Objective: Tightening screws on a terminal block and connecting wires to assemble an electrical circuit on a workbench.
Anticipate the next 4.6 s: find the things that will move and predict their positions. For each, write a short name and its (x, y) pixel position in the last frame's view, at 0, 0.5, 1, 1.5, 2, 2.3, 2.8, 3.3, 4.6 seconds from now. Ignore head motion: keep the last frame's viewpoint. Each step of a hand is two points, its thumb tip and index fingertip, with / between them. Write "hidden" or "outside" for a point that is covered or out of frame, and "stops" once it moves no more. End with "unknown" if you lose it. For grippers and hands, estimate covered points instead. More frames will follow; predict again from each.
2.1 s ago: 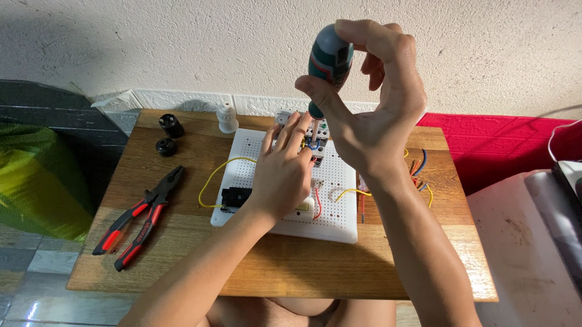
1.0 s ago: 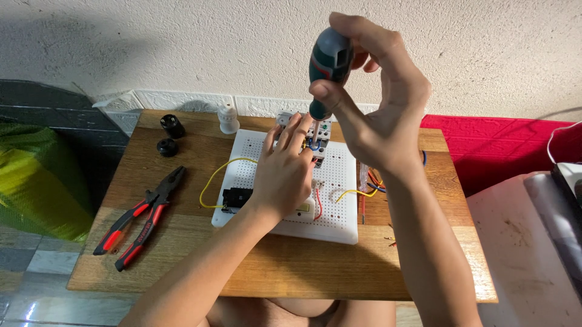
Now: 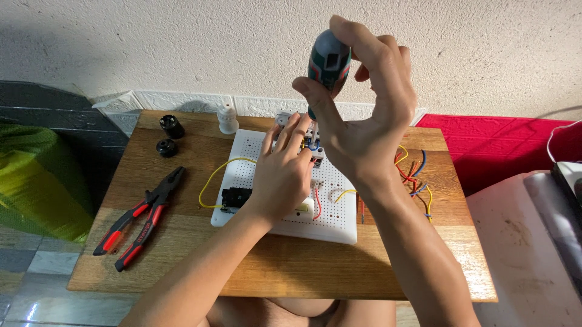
green-handled screwdriver: (326, 80) (318, 77) (319, 78) (313, 68) (318, 69) (330, 71) (325, 72) (328, 72) (396, 53)
left hand: (309, 159)/(305, 163) (311, 162)/(304, 165) (308, 159)/(305, 162) (309, 161)/(305, 160) (306, 160)/(304, 164) (305, 161)/(302, 167) (307, 159)/(304, 166) (307, 159)/(303, 165) (276, 159)/(280, 162)
right hand: (295, 74)/(337, 27) (315, 85)/(328, 23) (301, 81)/(331, 25) (298, 73)/(337, 35) (317, 81)/(335, 17) (337, 70)/(350, 14) (313, 68)/(331, 18) (311, 68)/(335, 20) (414, 38)/outside

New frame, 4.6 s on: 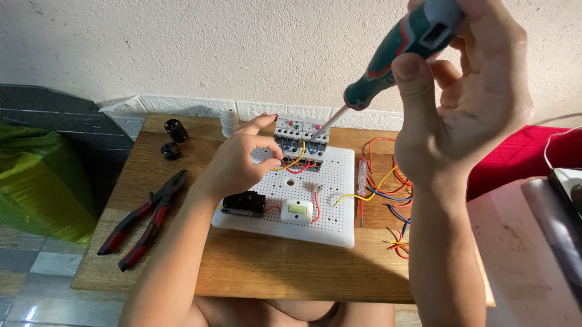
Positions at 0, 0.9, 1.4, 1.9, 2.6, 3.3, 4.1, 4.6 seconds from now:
green-handled screwdriver: (389, 64) (348, 77) (342, 80) (335, 82) (322, 88) (279, 73) (298, 77) (294, 74)
left hand: (277, 162)/(280, 165) (287, 172)/(289, 168) (285, 170)/(282, 172) (285, 164)/(290, 160) (283, 161)/(270, 158) (283, 164)/(273, 159) (279, 162)/(275, 164) (279, 153)/(274, 122)
right hand: (405, 51)/outside (355, 68)/(402, 12) (347, 74)/(392, 16) (336, 76)/(374, 22) (333, 82)/(364, 34) (275, 47)/(288, 10) (298, 55)/(311, 21) (309, 47)/(299, 12)

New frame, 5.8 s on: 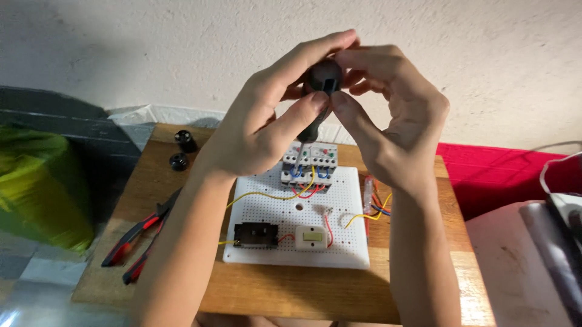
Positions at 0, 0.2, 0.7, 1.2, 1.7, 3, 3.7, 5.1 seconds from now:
green-handled screwdriver: (316, 104) (310, 97) (297, 95) (297, 102) (294, 100) (294, 107) (291, 98) (297, 103)
left hand: (325, 99)/(350, 37) (335, 99)/(351, 50) (306, 84)/(338, 55) (324, 92)/(334, 57) (310, 86)/(331, 51) (304, 102)/(290, 115) (307, 92)/(305, 94) (317, 91)/(335, 60)
right hand: (336, 94)/(345, 50) (353, 124)/(366, 116) (302, 203)/(302, 197) (301, 200)/(302, 199) (300, 199)/(304, 198) (297, 191)/(305, 193) (292, 193)/(303, 147) (290, 190)/(303, 147)

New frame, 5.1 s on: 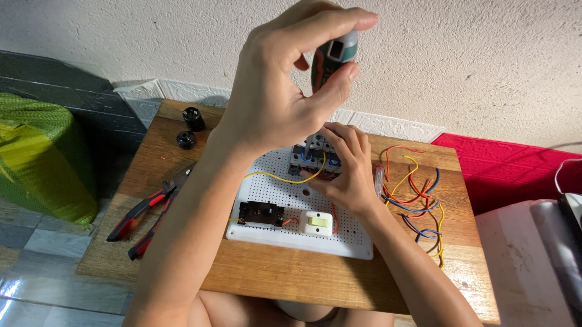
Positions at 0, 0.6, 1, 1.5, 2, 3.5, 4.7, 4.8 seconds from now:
green-handled screwdriver: (326, 77) (328, 73) (330, 73) (334, 72) (337, 74) (341, 78) (351, 75) (348, 74)
left hand: (348, 65)/(375, 28) (338, 70)/(376, 12) (351, 70)/(376, 16) (350, 52)/(376, 12) (376, 73)/(377, 22) (374, 69)/(388, 13) (370, 74)/(400, 16) (365, 70)/(393, 21)
right hand: (302, 174)/(318, 129) (300, 175)/(317, 126) (301, 172)/(316, 128) (301, 172)/(317, 128) (300, 172)/(318, 130) (301, 166)/(324, 139) (300, 170)/(319, 133) (300, 171)/(320, 134)

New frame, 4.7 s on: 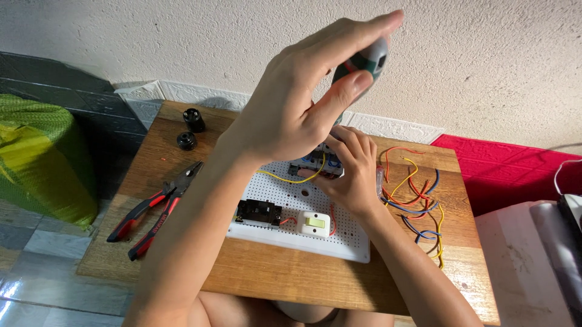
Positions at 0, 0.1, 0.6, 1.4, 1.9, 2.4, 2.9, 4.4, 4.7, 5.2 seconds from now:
green-handled screwdriver: (350, 76) (348, 76) (331, 72) (343, 89) (340, 77) (336, 83) (347, 81) (343, 83) (342, 82) (341, 77)
left hand: (369, 76)/(398, 19) (364, 72)/(392, 23) (350, 54)/(367, 12) (361, 68)/(383, 30) (371, 61)/(383, 25) (381, 63)/(376, 23) (376, 74)/(392, 39) (374, 69)/(386, 23) (372, 70)/(383, 35) (369, 59)/(385, 39)

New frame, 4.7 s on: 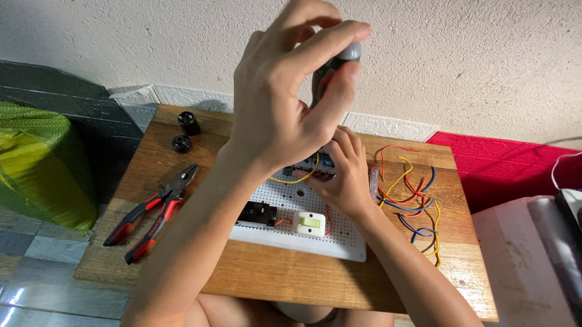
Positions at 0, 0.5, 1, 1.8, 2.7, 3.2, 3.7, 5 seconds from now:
green-handled screwdriver: (326, 82) (325, 77) (328, 85) (327, 87) (327, 78) (325, 80) (328, 92) (317, 89)
left hand: (355, 70)/(365, 35) (351, 59)/(367, 38) (373, 76)/(371, 38) (373, 69)/(366, 31) (352, 67)/(370, 31) (356, 70)/(370, 30) (353, 73)/(371, 8) (348, 74)/(352, 40)

